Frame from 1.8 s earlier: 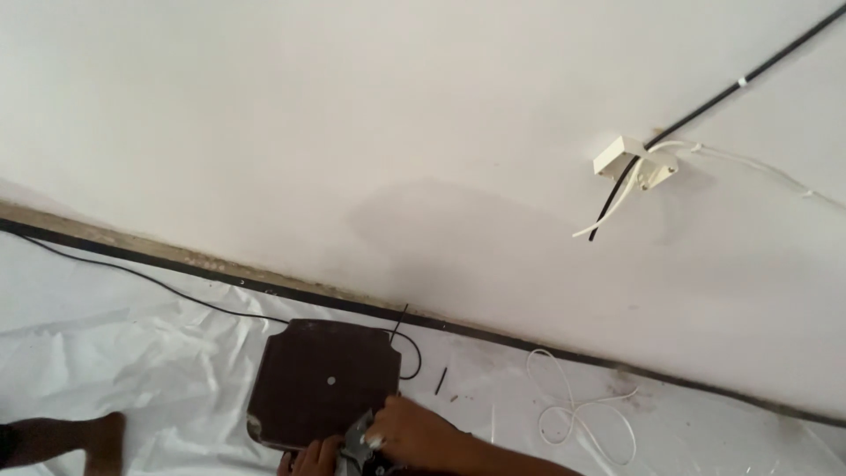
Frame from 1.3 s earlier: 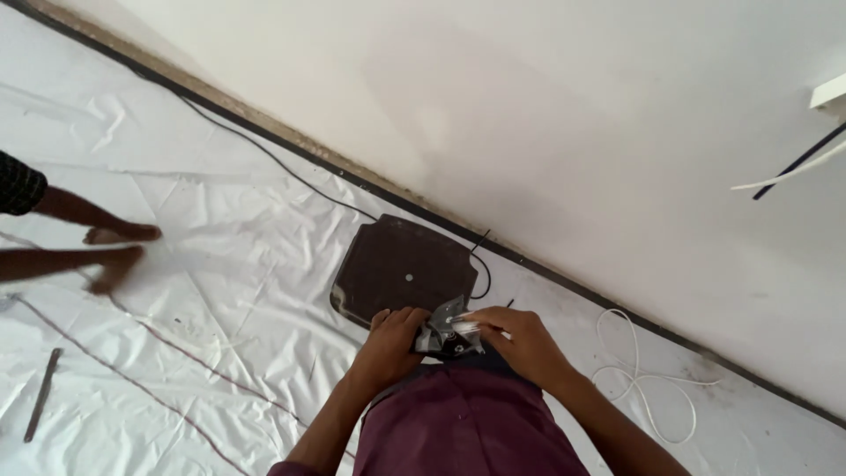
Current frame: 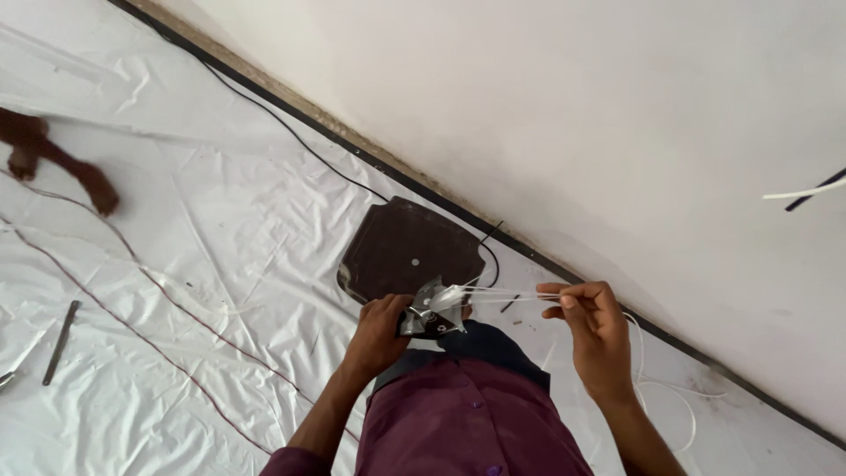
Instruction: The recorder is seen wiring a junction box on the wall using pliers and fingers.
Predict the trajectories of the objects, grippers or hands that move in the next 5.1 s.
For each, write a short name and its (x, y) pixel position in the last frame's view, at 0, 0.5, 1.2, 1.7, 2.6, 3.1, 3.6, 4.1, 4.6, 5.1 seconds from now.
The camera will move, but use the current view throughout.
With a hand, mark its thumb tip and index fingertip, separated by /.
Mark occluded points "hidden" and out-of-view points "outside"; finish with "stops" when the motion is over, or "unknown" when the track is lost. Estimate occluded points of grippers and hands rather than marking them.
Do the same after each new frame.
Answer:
black plastic packet of cable ties: (431, 312) (432, 306) (423, 310) (385, 285) (491, 239) stops
white cable tie: (509, 294) (526, 342) (499, 281) (531, 324) (555, 291) (627, 318) outside (831, 300) (737, 282) (727, 240)
white cable tie: (509, 301) (552, 360) (503, 312) (555, 364) (613, 380) hidden hidden hidden hidden hidden
left hand: (407, 332)/(414, 299) (405, 330)/(412, 295) (395, 338)/(401, 300) (428, 311)/(404, 255) (536, 298)/(529, 318) (574, 336)/(563, 320) (564, 266)/(558, 215) (646, 266)/(649, 257) (716, 307)/(709, 299) (717, 262)/(709, 255)
right hand: (567, 295)/(561, 294) (560, 299)/(556, 296) (538, 273)/(529, 273) (568, 299)/(560, 299) (592, 325)/(582, 306) (610, 329)/(601, 327) outside/(807, 321) (777, 339)/(778, 308) (759, 277)/(768, 260) (703, 253)/(693, 252)

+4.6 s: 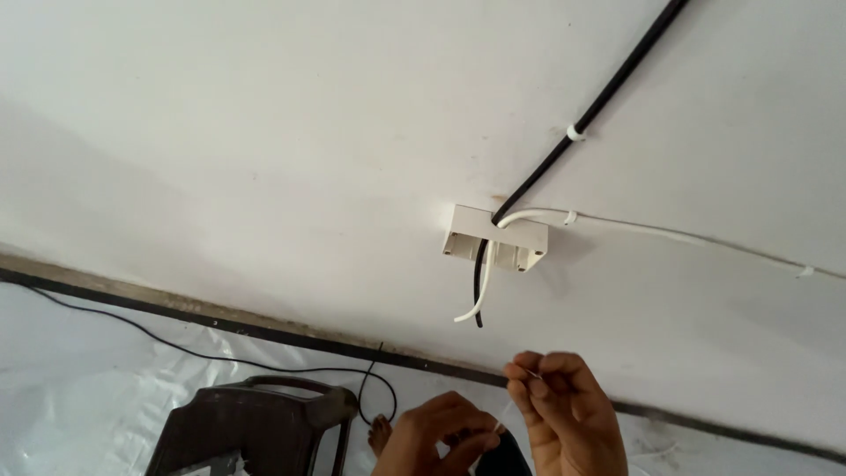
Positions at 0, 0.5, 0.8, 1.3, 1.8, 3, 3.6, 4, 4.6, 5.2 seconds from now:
white cable tie: (516, 397) (491, 358) (497, 354) (513, 358) (516, 302) (524, 312) (519, 313) (522, 314) (523, 312) (537, 312)
left hand: (495, 440)/(495, 427) (478, 393)/(476, 383) (485, 389)/(483, 383) (493, 398)/(494, 397) (475, 321)/(481, 270) (515, 335)/(509, 316) (500, 329)/(509, 301) (499, 341)/(511, 299) (504, 347)/(517, 310) (487, 304)/(497, 286)
right hand: (538, 380)/(541, 359) (477, 378)/(478, 373) (487, 371)/(476, 372) (507, 376)/(494, 370) (524, 318)/(527, 305) (545, 321)/(539, 307) (540, 326)/(533, 312) (542, 325)/(535, 310) (531, 326)/(527, 316) (574, 337)/(569, 330)

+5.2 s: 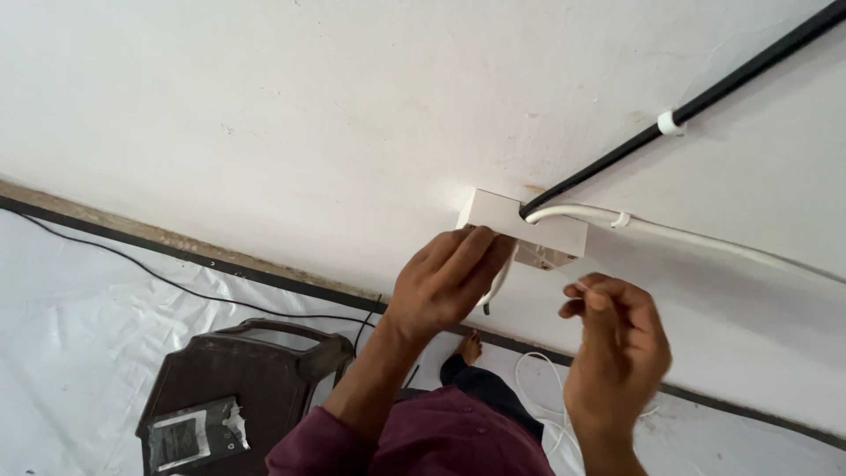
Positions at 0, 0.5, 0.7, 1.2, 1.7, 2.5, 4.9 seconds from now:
white cable tie: (551, 266) (532, 254) (528, 245) (536, 255) (530, 250) (510, 241) (474, 204)
left hand: (495, 253)/(510, 234) (510, 239)/(502, 215) (514, 237)/(507, 217) (512, 233)/(506, 224) (510, 229)/(507, 229) (508, 239)/(503, 241) (508, 194)/(507, 181)
right hand: (590, 295)/(584, 288) (559, 283)/(560, 265) (531, 263)/(529, 244) (570, 262)/(554, 279) (544, 278)/(538, 289) (504, 270)/(493, 281) (672, 404)/(644, 378)

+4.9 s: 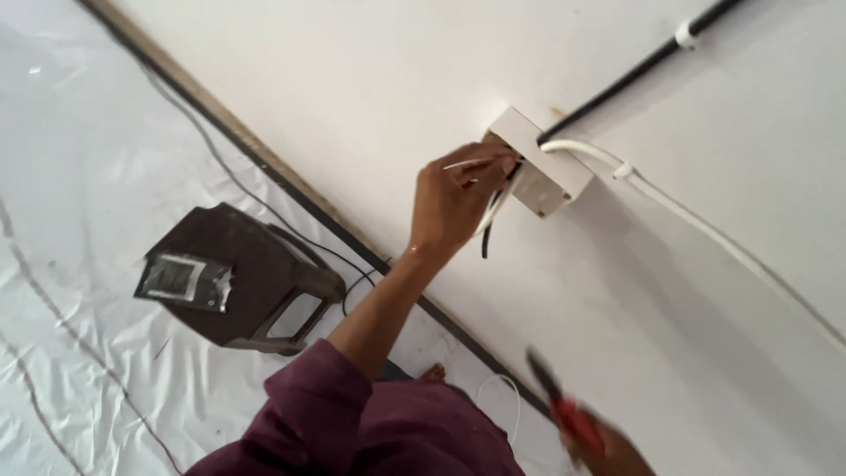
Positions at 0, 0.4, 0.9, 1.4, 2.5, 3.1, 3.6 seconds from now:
white cable tie: (476, 163) (513, 171) (518, 175) (512, 179) (540, 179) (537, 168) (544, 178)
red-handled pliers: (560, 401) (538, 333) (565, 300) (554, 285) (568, 229) (584, 226) (597, 220)
left hand: (505, 163)/(511, 157) (514, 175)/(519, 165) (520, 175)/(526, 163) (529, 179)/(535, 170) (528, 188)/(532, 177) stops
right hand: (577, 444)/(564, 415) (529, 354)/(509, 325) (581, 373)/(513, 304) (547, 356)/(533, 283) (578, 274)/(555, 236) (590, 263)/(577, 235) (599, 245)/(584, 244)

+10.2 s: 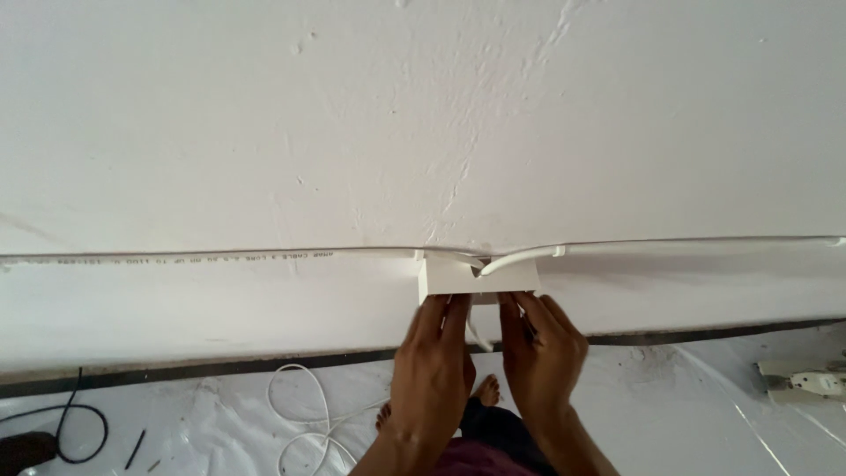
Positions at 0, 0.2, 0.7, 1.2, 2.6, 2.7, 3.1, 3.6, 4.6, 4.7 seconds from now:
white cable tie: (524, 315) (520, 310) (512, 299) (504, 288) hidden hidden (473, 288) (499, 278) stops
pair of white cable ends: (476, 328) (487, 347) (527, 358) (536, 361) (504, 376) (505, 384) (504, 352) (486, 314) (498, 353) (506, 344)
left hand: (453, 342)/(465, 282) (452, 320)/(469, 273) (474, 292)/(471, 274) (468, 303)/(480, 269) (482, 289)/(479, 290) (482, 288)/(481, 288) (477, 293)/(473, 264) (482, 321)/(476, 310) (453, 313)/(456, 269) (459, 302)/(460, 257)
right hand: (506, 299)/(509, 283) (509, 295)/(500, 284) (521, 286)/(493, 296) (512, 292)/(517, 271) (500, 279)/(490, 271) (499, 278)/(489, 269) (495, 267)/(487, 268) (499, 265)/(490, 263) stops

